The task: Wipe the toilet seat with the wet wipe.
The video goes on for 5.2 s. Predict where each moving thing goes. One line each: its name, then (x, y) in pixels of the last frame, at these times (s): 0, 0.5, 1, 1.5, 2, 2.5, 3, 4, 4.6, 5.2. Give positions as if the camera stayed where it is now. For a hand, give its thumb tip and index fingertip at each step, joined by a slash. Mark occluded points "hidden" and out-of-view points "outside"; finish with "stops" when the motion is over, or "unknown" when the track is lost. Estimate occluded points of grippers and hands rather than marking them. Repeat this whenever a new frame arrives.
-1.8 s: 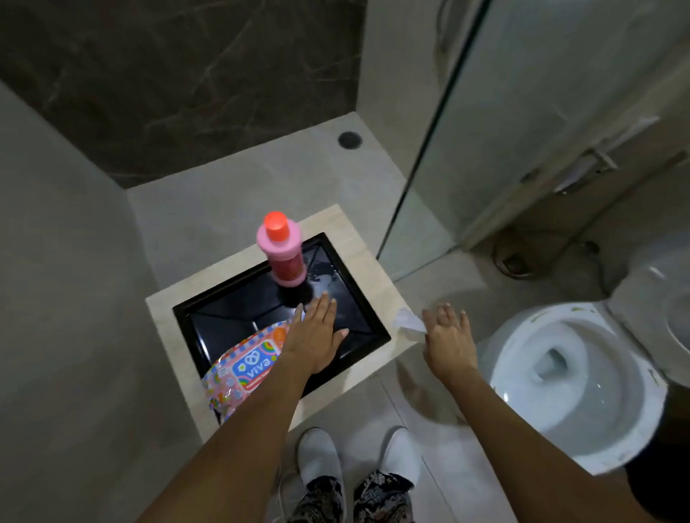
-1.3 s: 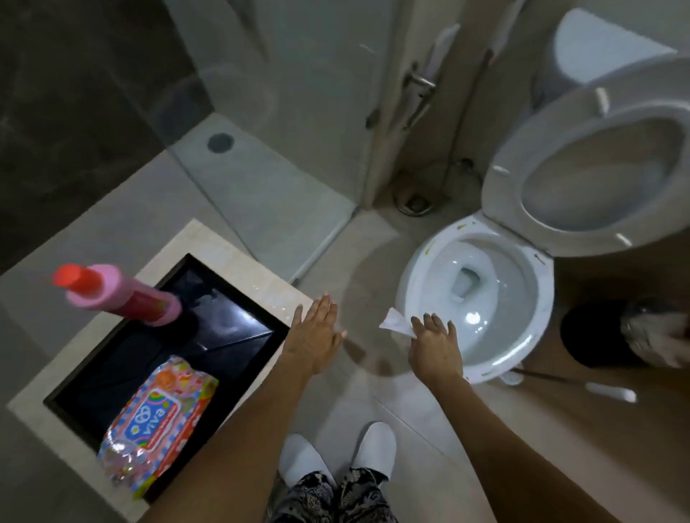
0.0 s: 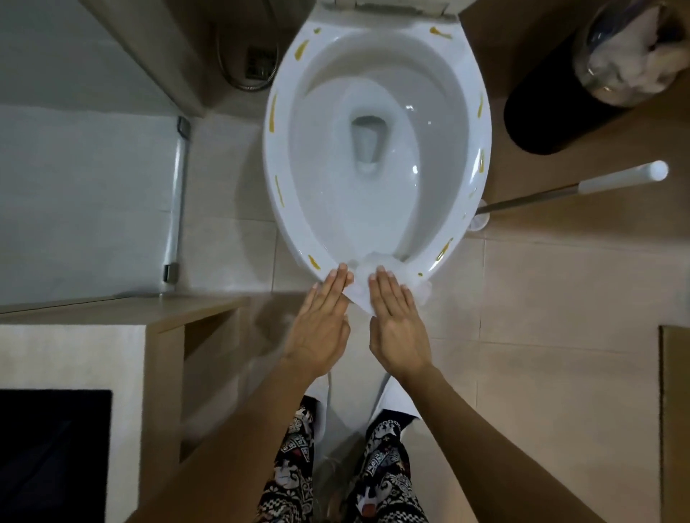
white wet wipe: (384, 279) (404, 263) (418, 257) (401, 278) (431, 244) (454, 215) (448, 221) (448, 233) (468, 200) (471, 182)
left hand: (343, 311)/(348, 269) (346, 317)/(346, 270) (352, 316)/(346, 270) (357, 312)/(351, 270) (358, 314)/(352, 271) (387, 277)/(385, 241) (388, 279)/(386, 243) (392, 278)/(395, 245) (403, 275)/(408, 243) (438, 262)/(450, 231)
right hand: (382, 316)/(375, 278) (399, 289)/(400, 259) (416, 282)/(415, 251) (393, 308)/(383, 277) (422, 272)/(423, 242) (439, 243)/(448, 214) (437, 241)/(441, 209) (438, 255)/(438, 222) (460, 219)/(465, 185) (469, 201)/(469, 170)

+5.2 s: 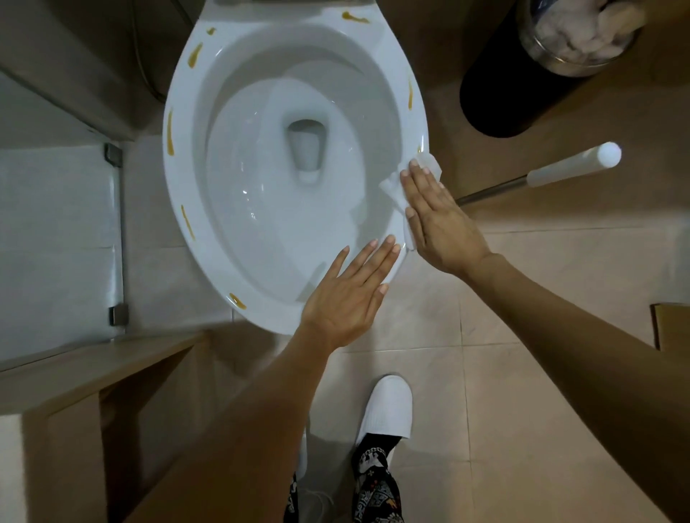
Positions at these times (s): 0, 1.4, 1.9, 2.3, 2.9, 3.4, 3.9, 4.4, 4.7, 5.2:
white wet wipe: (411, 185) (411, 150) (403, 100) (405, 127) (405, 116) (392, 68) (377, 33) (361, 36) (359, 41) (353, 46)
right hand: (410, 207)/(408, 172) (411, 171)/(412, 138) (400, 123)/(403, 88) (407, 149)/(407, 114) (405, 140)/(404, 107) (394, 92)/(397, 56) (372, 71)/(364, 32) (375, 63)/(366, 14) (378, 62)/(367, 20) (385, 61)/(358, 19)

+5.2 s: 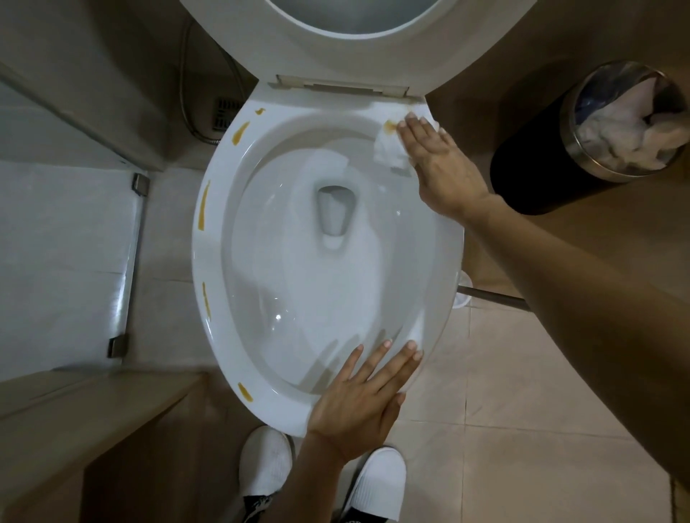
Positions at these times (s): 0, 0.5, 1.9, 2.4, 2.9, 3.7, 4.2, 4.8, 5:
white wet wipe: (398, 140) (391, 132) (429, 292) (416, 310) (416, 316) (424, 193) (369, 135) (352, 125) (357, 126)
right hand: (428, 159)/(407, 117) (415, 154)/(394, 114) (431, 317)/(440, 271) (428, 330)/(424, 288) (426, 344)/(423, 301) (432, 214)/(434, 178) (378, 151)/(368, 115) (379, 148)/(339, 124) (388, 153)/(350, 126)

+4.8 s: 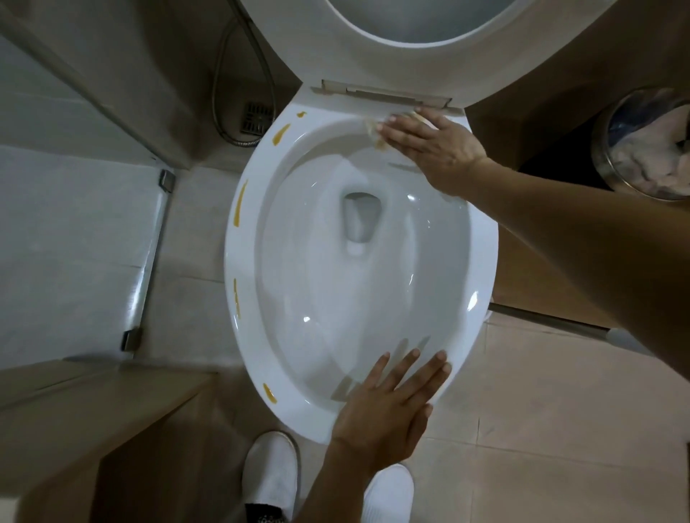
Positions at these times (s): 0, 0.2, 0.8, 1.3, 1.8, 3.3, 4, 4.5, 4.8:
white wet wipe: (390, 133) (396, 134) (426, 163) (451, 208) (450, 212) (456, 272) (448, 333) (441, 346) (443, 338)
left hand: (428, 403)/(441, 358) (429, 403)/(441, 358) (428, 403)/(441, 358) (426, 401)/(440, 359) (427, 402)/(441, 359) (359, 430)/(359, 382) (357, 430)/(359, 381) (357, 430)/(358, 381) (341, 441)/(335, 389)
right hand: (415, 157)/(378, 130) (424, 162)/(388, 133) (444, 181)/(413, 149) (462, 221)/(453, 206) (461, 216)/(448, 208) (461, 281)/(445, 265) (454, 332)/(434, 315) (444, 348)/(427, 333) (444, 339)/(431, 322)

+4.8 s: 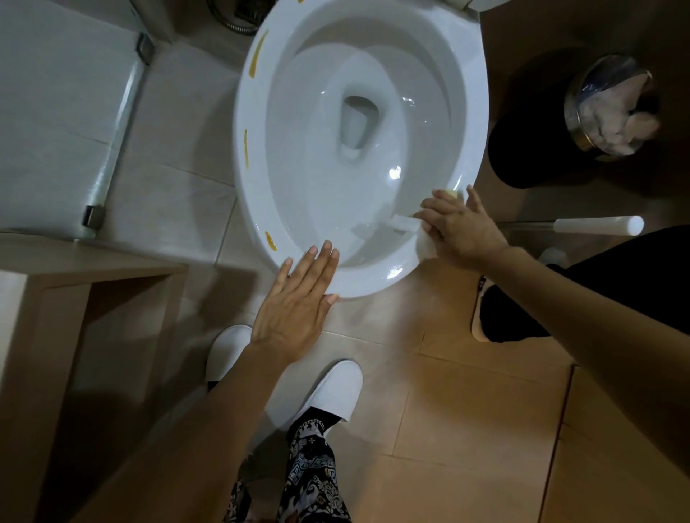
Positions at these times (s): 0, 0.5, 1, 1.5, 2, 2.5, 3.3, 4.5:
white wet wipe: (425, 224) (402, 247) (374, 263) (353, 272) (431, 205) (388, 259) (357, 283) (261, 220)
left hand: (330, 291)/(329, 250) (322, 291)/(320, 250) (322, 292)/(319, 250) (326, 291)/(319, 251) (327, 293)/(319, 250) (327, 291)/(322, 249) (342, 296)/(342, 253) (302, 243)/(282, 209)
right hand: (427, 223)/(415, 212) (406, 247)/(395, 236) (383, 270)/(369, 253) (364, 294)/(354, 257) (441, 219)/(438, 186) (396, 278)/(395, 243) (397, 244)/(410, 214) (433, 172)/(465, 147)

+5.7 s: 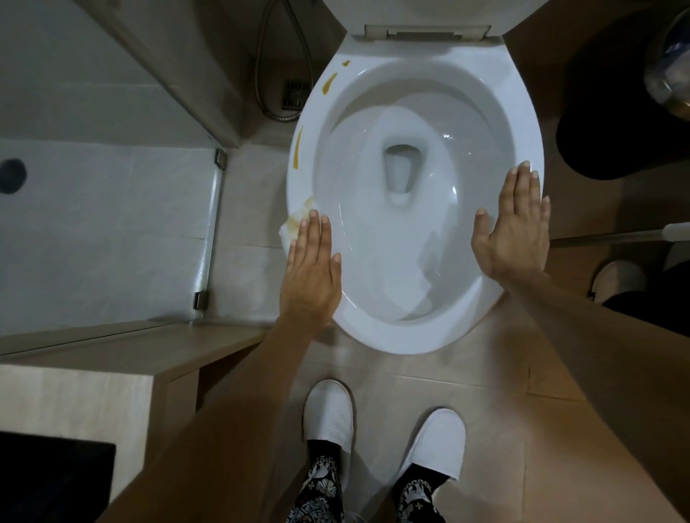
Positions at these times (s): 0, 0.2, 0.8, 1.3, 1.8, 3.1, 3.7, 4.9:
white wet wipe: (300, 226) (306, 244) (298, 215) (297, 206) (300, 159) (303, 144) (306, 140) (338, 79)
left hand: (333, 254)/(320, 219) (340, 278)/(321, 242) (329, 248)/(320, 210) (328, 235)/(307, 200) (326, 192)/(305, 157) (326, 183)/(313, 146) (327, 182)/(312, 143) (349, 124)/(342, 82)

